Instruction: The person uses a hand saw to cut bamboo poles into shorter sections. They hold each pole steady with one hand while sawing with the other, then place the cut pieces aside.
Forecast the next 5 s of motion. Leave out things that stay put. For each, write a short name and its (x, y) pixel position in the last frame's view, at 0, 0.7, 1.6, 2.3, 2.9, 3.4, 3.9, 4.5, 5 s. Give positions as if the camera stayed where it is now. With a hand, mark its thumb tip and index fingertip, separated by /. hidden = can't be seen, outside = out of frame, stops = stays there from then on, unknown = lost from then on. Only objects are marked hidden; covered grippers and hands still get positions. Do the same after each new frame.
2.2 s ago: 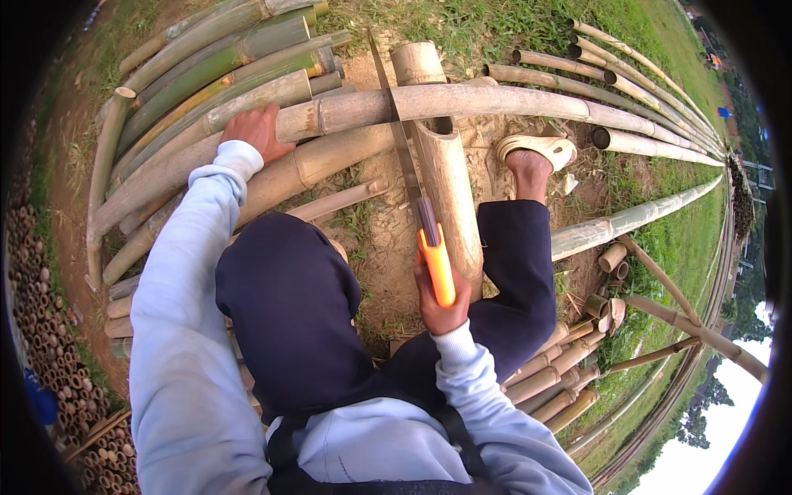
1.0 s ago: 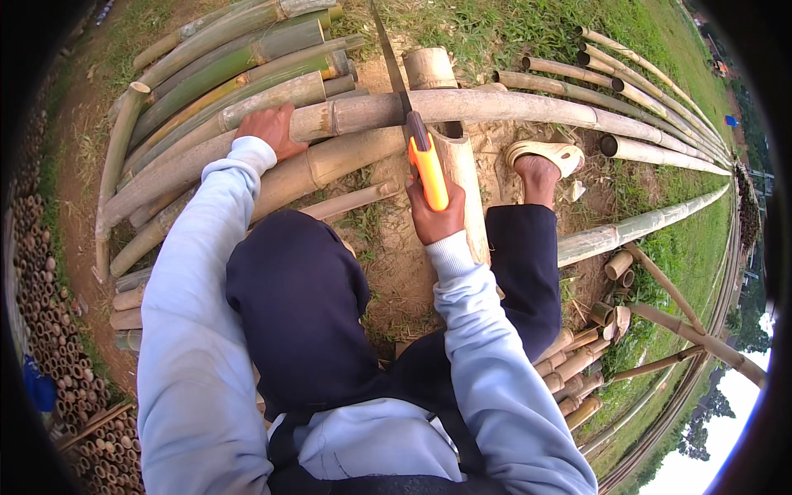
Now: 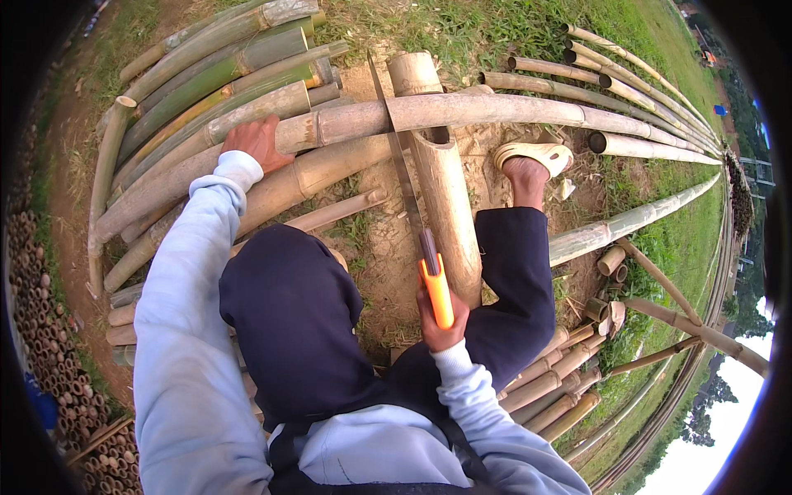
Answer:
hand saw with orange handle: (421, 223) (400, 140) (427, 237) (402, 127) (402, 124) (405, 155) (411, 196) (480, 204) (501, 210)
short pale bamboo section: (215, 161) (215, 159) (216, 163) (217, 154) (217, 155) (214, 159) (216, 160) (173, 198) (161, 351)
left hand: (284, 157)/(269, 129) (287, 153)/(270, 127) (287, 158)/(271, 129) (290, 153)/(274, 121) (290, 150)/(273, 122) (285, 148)/(271, 118) (285, 159)/(269, 129) (227, 187)/(209, 152) (187, 359)/(170, 332)
right hand: (420, 293)/(423, 281) (392, 211)/(399, 214) (431, 313)/(436, 293) (401, 198)/(407, 203) (399, 197)/(407, 200) (411, 223)/(416, 230) (413, 268)/(417, 261) (484, 291)/(478, 288) (504, 286)/(498, 301)

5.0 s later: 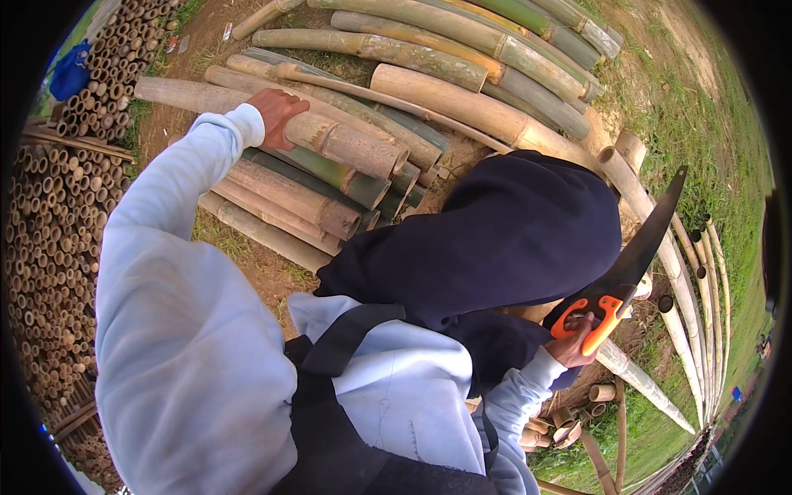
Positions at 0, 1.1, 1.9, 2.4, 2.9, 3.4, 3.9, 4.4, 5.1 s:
hand saw with orange handle: (629, 266) (648, 315) (633, 331) (638, 344) (637, 305) (631, 306) (640, 299) (648, 287) (638, 278)
long pale bamboo pole: (656, 229) (686, 277) (681, 283) (690, 270) (686, 238) (660, 181) stops
thin bamboo measuring stick: (390, 101) (390, 101) (390, 101) (390, 101) (390, 101) (405, 113) (440, 99) (475, 68) (495, 46)
left hand: (285, 144)/(300, 110) (596, 176)/(613, 163) (624, 212)/(631, 188) (491, 71)/(518, 42) (403, 27)/outside (469, 146)/(475, 136) (481, 127)/(489, 105) (505, 105)/(549, 89) (544, 97)/(553, 74)
right hand: (590, 315)/(578, 323) (605, 338)/(606, 337) (587, 347)/(597, 349) (596, 353)/(598, 350) (592, 333)/(597, 330) (576, 352)/(587, 345) (579, 348)/(582, 341) (583, 342)/(588, 333) (580, 333)/(588, 324)

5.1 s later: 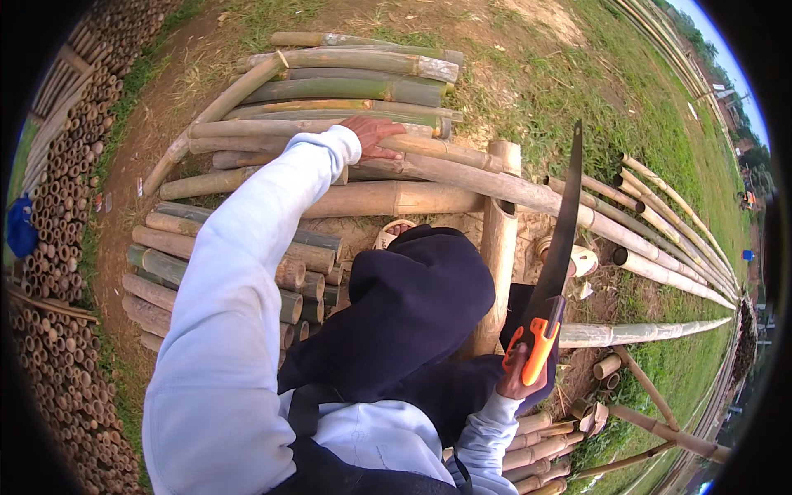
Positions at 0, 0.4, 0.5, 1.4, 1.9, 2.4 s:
hand saw with orange handle: (557, 266) (507, 242) (500, 234) (478, 245) (468, 273) (471, 268)
long pale bamboo pole: (514, 189) (514, 189) (514, 189) (578, 191) (566, 178) (564, 175)
thin bamboo measuring stick: (346, 131) (343, 138) (338, 138) (343, 146) stops
left hand: (397, 159)/(400, 132) (395, 163)/(394, 135) (393, 166)/(393, 137) (444, 189)/(439, 158) (445, 187)/(434, 165) (444, 188)/(431, 165)
right hand: (523, 344)/(529, 332) (492, 302)/(493, 307) (484, 292)/(489, 288) (456, 302)/(465, 293) (446, 336)/(451, 329) (450, 329)/(455, 320)

